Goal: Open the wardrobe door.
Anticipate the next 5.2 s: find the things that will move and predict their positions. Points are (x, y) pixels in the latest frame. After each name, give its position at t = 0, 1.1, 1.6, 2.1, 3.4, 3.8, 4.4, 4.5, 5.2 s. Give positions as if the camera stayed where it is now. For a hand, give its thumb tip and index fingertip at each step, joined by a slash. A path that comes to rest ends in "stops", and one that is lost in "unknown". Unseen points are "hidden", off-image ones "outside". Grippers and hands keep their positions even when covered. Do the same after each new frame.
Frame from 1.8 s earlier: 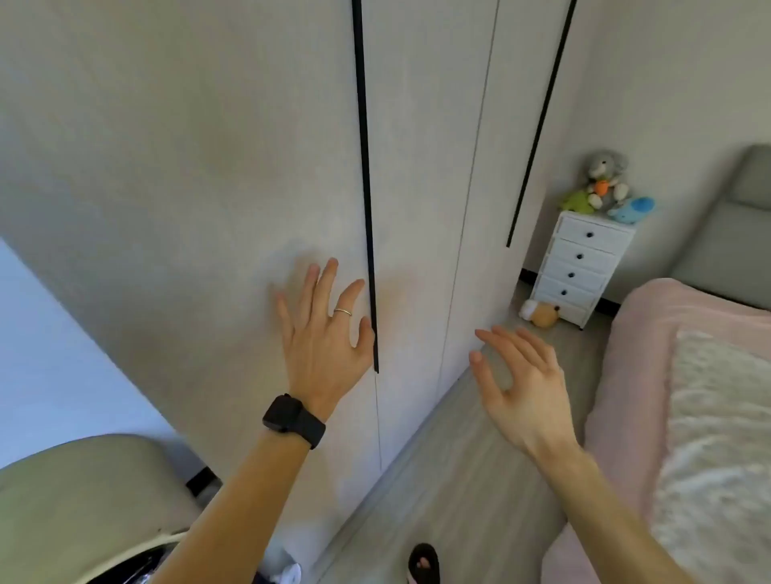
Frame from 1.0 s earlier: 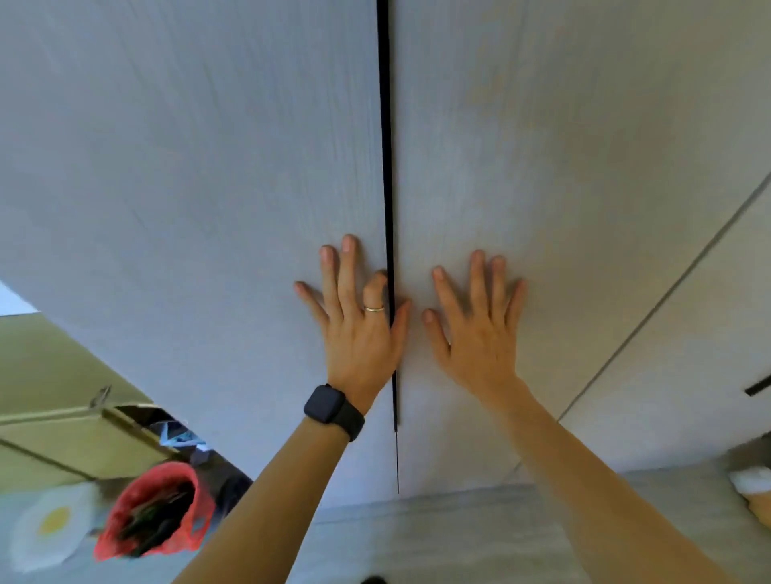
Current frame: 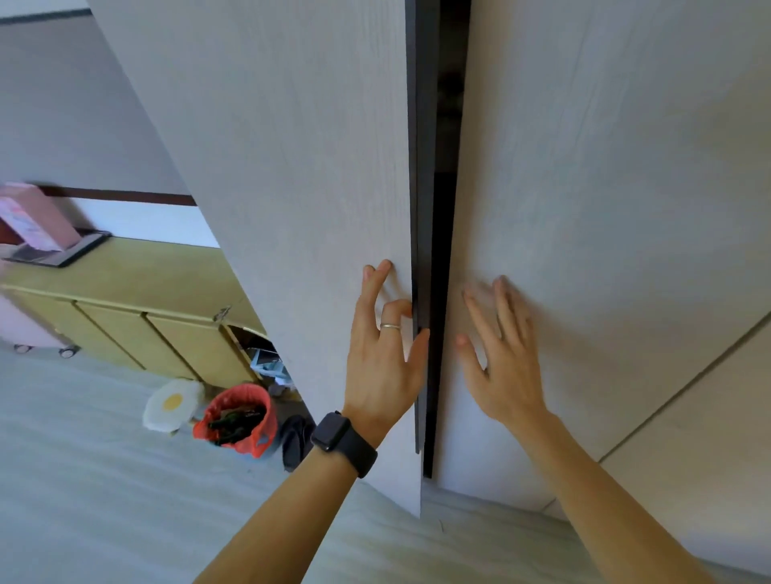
pale wardrobe door with long black handle: (307, 205) (145, 285) (146, 300) stops
plain pale wardrobe door: (590, 229) (590, 229) (590, 229) (590, 229) (667, 367) outside outside outside outside
left hand: (424, 327)/(415, 310) (20, 484)/outside (145, 510)/(121, 470) (440, 322)/(427, 293) (483, 454)/(514, 442) outside outside outside (481, 380)/(499, 342)
right hand: (461, 333)/(471, 291) (43, 545)/(70, 446) (252, 497)/(249, 441) (499, 336)/(506, 293) (470, 514)/(520, 487) outside outside outside (539, 412)/(544, 389)

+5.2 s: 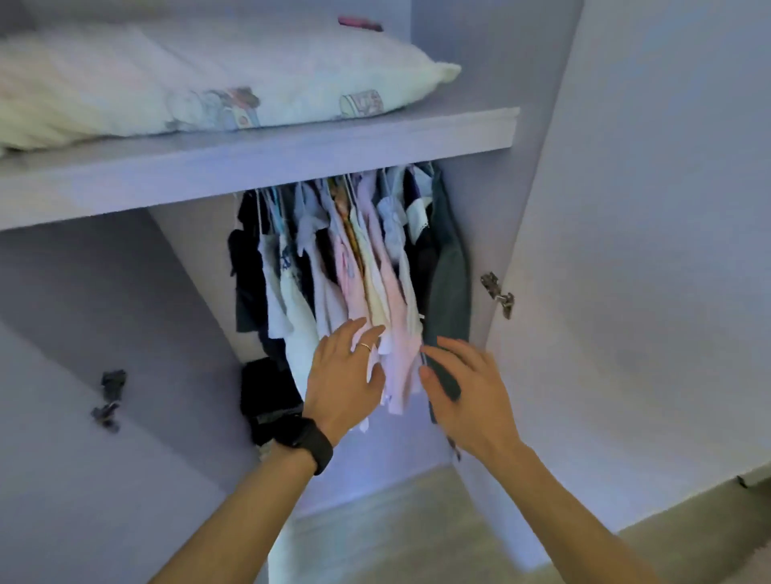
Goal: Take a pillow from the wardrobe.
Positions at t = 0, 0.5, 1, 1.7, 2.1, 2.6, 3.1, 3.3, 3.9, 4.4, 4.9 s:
pale pink pillow with strawberry patch: (211, 78) (211, 78) (214, 62) (274, 82) (347, 145) (328, 174) (320, 157) (315, 157) (334, 487) outside outside
left hand: (374, 367)/(377, 328) (238, 117)/(226, 56) (240, 75)/(217, 49) (213, 69)/(210, 79) (229, 121)/(203, 90) (190, 68)/(185, 76) (232, 49)/(177, 48) (235, 69)/(173, 42) (226, 494)/(143, 491) outside outside
right hand: (428, 371)/(425, 351) (347, 83)/(345, 57) (337, 58)/(347, 38) (331, 111)/(345, 88) (284, 259)/(292, 243) outside (358, 34)/(414, 18) (369, 64)/(425, 37) (361, 409)/(386, 358) outside outside

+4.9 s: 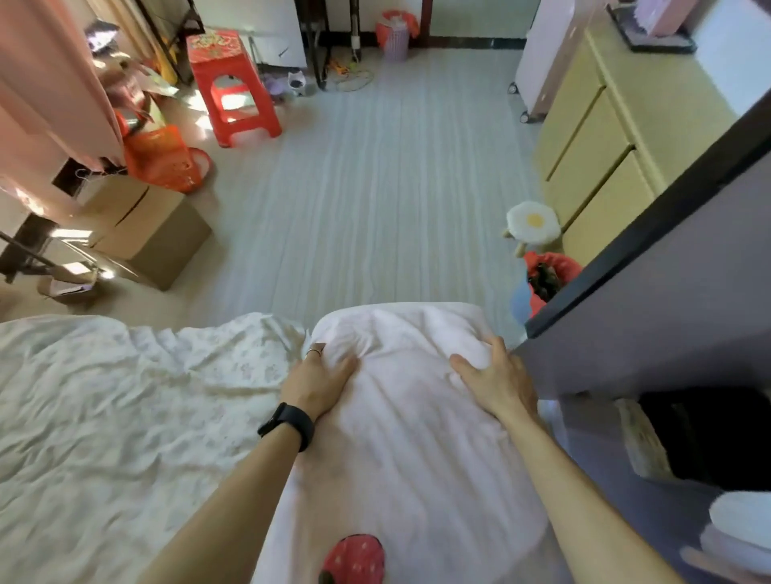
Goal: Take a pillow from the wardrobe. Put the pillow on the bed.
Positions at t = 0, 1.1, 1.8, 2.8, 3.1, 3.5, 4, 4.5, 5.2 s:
pale pink pillow with strawberry patch: (410, 446) (249, 54) (128, 101) outside outside outside outside outside outside
left hand: (353, 352)/(320, 342) (225, 61)/(148, 34) (71, 82)/outside outside outside outside outside outside outside
right hand: (455, 355)/(483, 343) (274, 31)/(297, 3) (123, 75)/(108, 27) outside outside outside outside outside outside

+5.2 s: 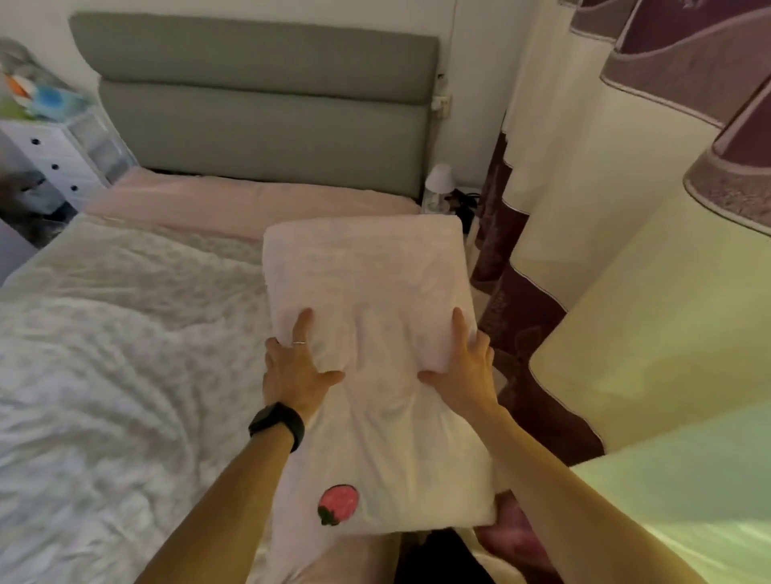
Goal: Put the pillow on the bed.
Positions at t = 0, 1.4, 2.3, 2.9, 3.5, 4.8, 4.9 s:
pale pink pillow with strawberry patch: (376, 373) (382, 194) (349, 173) (330, 191) (330, 199) (330, 199) hidden
left hand: (347, 371)/(307, 310) (364, 197)/(338, 168) (336, 180)/(306, 177) (316, 201)/(300, 196) (337, 206)/(320, 206) (303, 312)/(273, 337) (326, 363)/(299, 403)
right hand: (421, 371)/(462, 308) (400, 190)/(414, 161) (352, 163)/(341, 147) (334, 182)/(326, 173) (349, 195)/(341, 186) (286, 207)/(260, 211) (288, 242)/(259, 251)

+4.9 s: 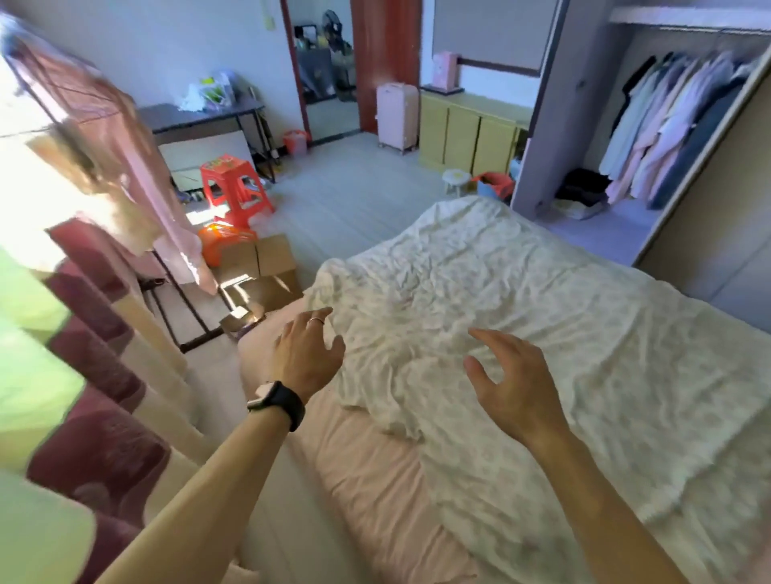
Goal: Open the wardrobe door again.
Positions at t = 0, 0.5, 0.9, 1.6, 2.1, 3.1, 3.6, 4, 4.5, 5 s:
left hand: (339, 338)/(328, 309) (140, 294)/(119, 273) (108, 243)/(96, 230) (132, 192)/(130, 184) (210, 152)/(218, 147) (347, 106)/(353, 102) (407, 90)/(413, 86) (456, 85)/(464, 83) (503, 93)/(511, 93) (535, 96)/(544, 97)
right hand: (467, 358)/(469, 333) (233, 263)/(232, 253) (172, 223)/(171, 216) (169, 179)/(174, 179) (230, 151)/(236, 152) (365, 99)/(372, 101) (425, 89)/(430, 89) (464, 93)/(470, 91) (506, 99)/(511, 98) (532, 93)/(538, 100)

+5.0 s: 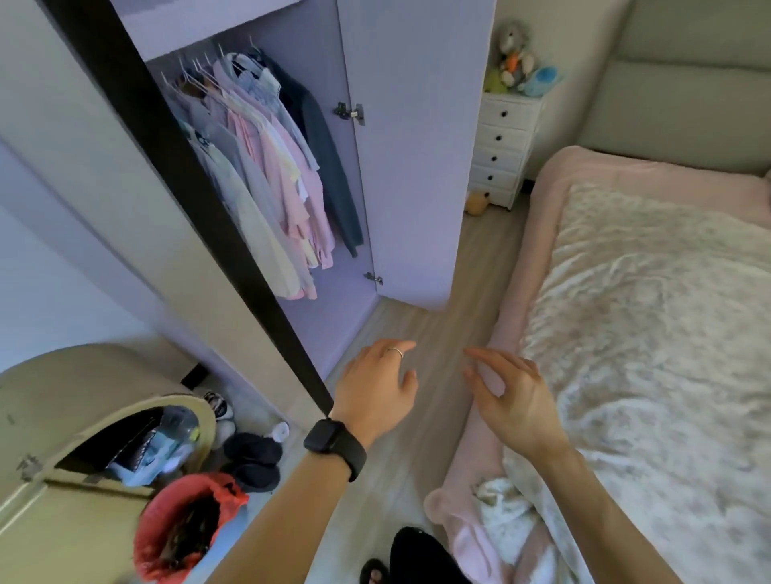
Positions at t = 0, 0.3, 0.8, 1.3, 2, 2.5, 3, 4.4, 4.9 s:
pale wardrobe door with long black handle: (524, 158) (524, 158) (524, 158) (524, 158) (524, 158) (524, 158) outside (327, 138) (276, 120)
left hand: (410, 366)/(410, 339) (442, 308)/(447, 288) (497, 224)/(499, 217) (528, 130)/(531, 123) (500, 59)/(498, 51) outside outside outside outside
right hand: (470, 370)/(465, 354) (494, 327)/(496, 308) (544, 215)/(544, 208) (560, 135)/(561, 131) (531, 67)/(527, 72) (462, 11)/(456, 3) outside (496, 46)/(473, 13) (496, 61)/(470, 29)

